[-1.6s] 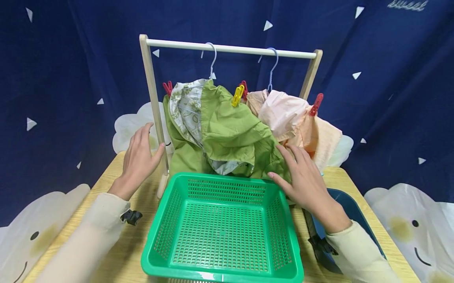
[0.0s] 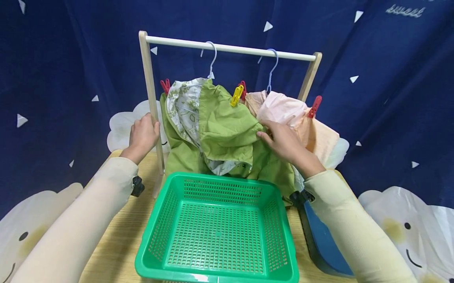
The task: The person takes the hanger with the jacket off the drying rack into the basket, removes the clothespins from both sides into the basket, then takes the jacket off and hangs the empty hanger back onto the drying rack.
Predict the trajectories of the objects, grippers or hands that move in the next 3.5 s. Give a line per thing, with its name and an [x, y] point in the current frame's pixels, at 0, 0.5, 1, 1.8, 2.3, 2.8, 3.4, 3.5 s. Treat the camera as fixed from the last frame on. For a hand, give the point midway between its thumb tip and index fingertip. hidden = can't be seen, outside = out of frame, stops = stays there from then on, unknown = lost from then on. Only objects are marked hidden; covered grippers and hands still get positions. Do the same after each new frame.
pale lavender hanger: [210, 75] [210, 75] [209, 76] [206, 74] [213, 66] [218, 65] [231, 69] [231, 70]
yellow clothespin: [237, 96] [237, 96] [235, 97] [234, 93] [241, 85] [247, 86] [261, 93] [262, 94]
red clothespin: [165, 86] [165, 86] [165, 85] [162, 88] [167, 80] [168, 77] stops
right hand: [259, 129] [257, 129] [249, 136] [253, 132] [262, 127] [269, 129] [276, 136] [275, 137]

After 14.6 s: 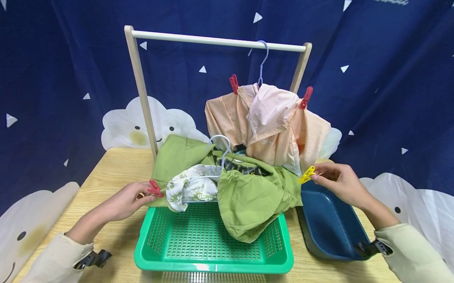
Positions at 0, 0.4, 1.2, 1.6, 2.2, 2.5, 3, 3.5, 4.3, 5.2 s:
yellow clothespin: [307, 175] [314, 177] [315, 189] [310, 193] [308, 199] stops
right hand: [313, 175] [319, 178] [320, 189] [314, 194] [315, 201] [318, 204] [316, 205] [316, 203] [315, 198] [292, 191]

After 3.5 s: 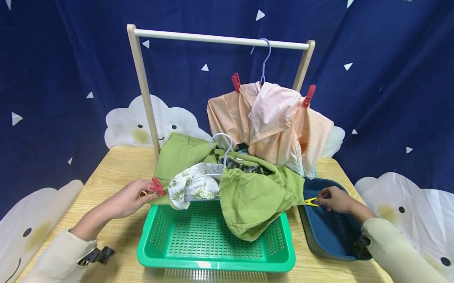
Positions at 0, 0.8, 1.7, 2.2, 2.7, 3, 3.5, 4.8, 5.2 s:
right hand: [319, 202] [317, 197] [294, 190] [277, 188] [260, 189] [251, 188] [233, 183] [164, 184] [161, 180]

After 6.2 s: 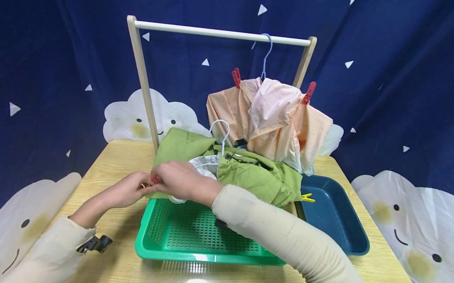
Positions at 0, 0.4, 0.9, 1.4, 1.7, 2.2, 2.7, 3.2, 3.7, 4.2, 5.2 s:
red clothespin: [156, 180] [156, 181] [154, 178] [154, 176] [159, 180] [159, 172] [173, 170] [192, 172] [213, 170] [235, 166] [265, 164]
right hand: [158, 188] [159, 188] [156, 182] [159, 180] [161, 178] [160, 175] [172, 173] [193, 173] [215, 168] [238, 163] [272, 161]

